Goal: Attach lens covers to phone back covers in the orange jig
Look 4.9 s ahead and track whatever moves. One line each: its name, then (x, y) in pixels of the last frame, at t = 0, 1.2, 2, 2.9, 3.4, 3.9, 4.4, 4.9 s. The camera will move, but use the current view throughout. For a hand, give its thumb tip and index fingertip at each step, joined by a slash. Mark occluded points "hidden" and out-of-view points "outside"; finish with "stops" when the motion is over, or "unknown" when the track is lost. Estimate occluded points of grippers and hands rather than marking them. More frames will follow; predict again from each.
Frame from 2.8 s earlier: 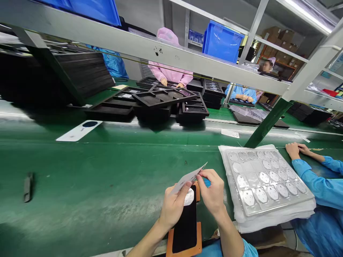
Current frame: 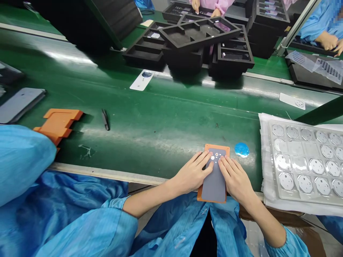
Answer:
white phone back cover: (214, 176) (216, 176) (247, 136) (240, 149) (246, 138) (282, 108) stops
left hand: (205, 172)/(213, 164) (202, 179)/(214, 167) (225, 140)/(222, 143) (227, 151)/(228, 153) (228, 146)/(223, 149) (225, 147)/(220, 144) (228, 148)/(220, 150) (223, 144)/(218, 147)
right hand: (226, 173)/(218, 161) (225, 182)/(217, 168) (230, 139)/(233, 135) (234, 152)/(236, 150) (231, 144)/(236, 144) (235, 107)/(235, 111) (317, 147)/(318, 145) outside

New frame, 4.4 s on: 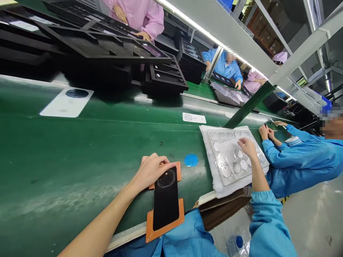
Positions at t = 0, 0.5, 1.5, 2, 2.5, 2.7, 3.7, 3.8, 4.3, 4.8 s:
white phone back cover: (67, 102) (67, 102) (67, 102) (103, 105) (114, 104) (139, 100) (164, 148) (163, 146) (179, 150) (185, 154)
round lens cover: hidden (239, 132) (163, 180) (166, 179) (164, 181) (165, 180) stops
left hand: (176, 163)/(168, 170) (171, 162)/(166, 167) (167, 171)/(166, 164) (108, 120)/(97, 113) (122, 98)/(117, 97) (130, 101)/(124, 102) (173, 151)/(174, 155) (170, 149)/(172, 150) (179, 157)/(184, 152) (180, 166)/(187, 151)
right hand: (236, 142)/(236, 141) (242, 124)/(242, 122) (171, 184)/(163, 183) (162, 181)/(157, 169) (161, 182)/(155, 172) (163, 176)/(160, 165) (178, 156)/(183, 151) (184, 152)/(188, 147) (184, 155)/(182, 155) (185, 156)/(184, 156)

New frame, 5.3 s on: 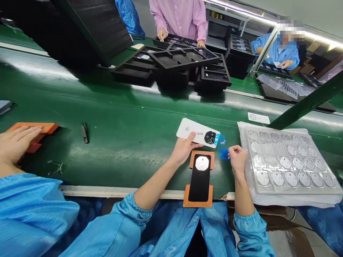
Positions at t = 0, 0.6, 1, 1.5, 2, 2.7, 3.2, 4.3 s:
white phone back cover: (198, 133) (196, 142) (181, 136) (197, 177) (198, 175) (198, 175) (197, 173) (199, 178)
round blue protective film: (220, 140) (222, 148) (226, 152) stops
left hand: (196, 131)/(197, 129) (196, 141)/(197, 134) (181, 134)/(182, 129) (193, 178)/(204, 170) (193, 176)/(203, 170) (191, 182)/(201, 170) (192, 181)/(201, 172) (206, 157)/(207, 154)
right hand: (230, 149)/(230, 150) (224, 145)/(224, 148) (229, 150)/(232, 148) (214, 174)/(203, 166) (213, 175)/(203, 168) (211, 178)/(202, 168) (212, 182)/(203, 170) (212, 185)/(204, 170)

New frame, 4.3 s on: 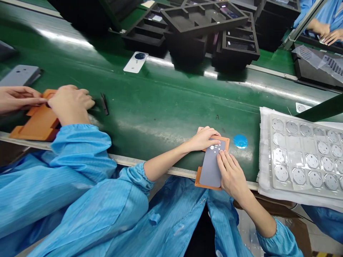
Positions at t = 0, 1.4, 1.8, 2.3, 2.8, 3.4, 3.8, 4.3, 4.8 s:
white phone back cover: (213, 164) (235, 132) (236, 111) (233, 135) (243, 137) (265, 93) stops
round lens cover: hidden hidden hidden hidden hidden hidden hidden (313, 161) (224, 148)
left hand: (220, 143)/(221, 139) (225, 134)/(221, 135) (219, 125)/(220, 124) (226, 137)/(225, 136) (226, 139)/(226, 140) (217, 122)/(213, 117) (220, 145)/(219, 140) (221, 144)/(219, 138) (217, 138)/(219, 137)
right hand: (224, 171)/(217, 156) (239, 135)/(231, 129) (238, 137)/(231, 121) (229, 137)/(231, 137) (225, 139)/(229, 138) (239, 89)/(240, 91) (291, 157)/(291, 151) (308, 163)/(314, 157) (233, 156)/(227, 151)

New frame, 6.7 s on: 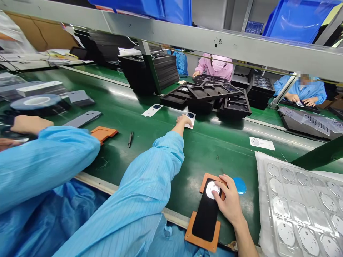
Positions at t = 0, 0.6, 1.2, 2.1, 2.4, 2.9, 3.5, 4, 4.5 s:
right hand: (216, 191)/(214, 184) (225, 176)/(231, 167) (218, 173)/(217, 171) (227, 166)/(225, 166) (227, 166)/(225, 165) (227, 166)/(226, 165) (229, 167)/(227, 167) (231, 168)/(230, 170) (228, 167)/(227, 167)

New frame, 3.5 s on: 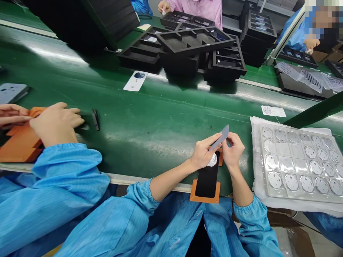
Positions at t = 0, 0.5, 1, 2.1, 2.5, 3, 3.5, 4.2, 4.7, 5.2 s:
white phone back cover: (220, 138) (216, 134) (221, 138) (200, 118) (194, 114) (210, 175) stops
round blue protective film: hidden hidden hidden (234, 142) (235, 150) stops
left hand: (221, 144)/(224, 134) (217, 138)/(222, 136) (218, 144)/(223, 133) (195, 117)/(201, 118) (190, 115)/(197, 116) (201, 175)/(213, 167) (200, 171)/(210, 165) (200, 174)/(208, 165) (200, 174)/(207, 165) (198, 176)/(208, 167)
right hand: (224, 136)/(221, 136) (226, 138)/(225, 139) (223, 136)/(221, 137) (241, 145)/(239, 147) (241, 154)/(241, 159) (224, 174)/(214, 166) (223, 173)/(212, 165) (220, 173)/(211, 165) (219, 176)/(211, 166) (217, 178)/(211, 167)

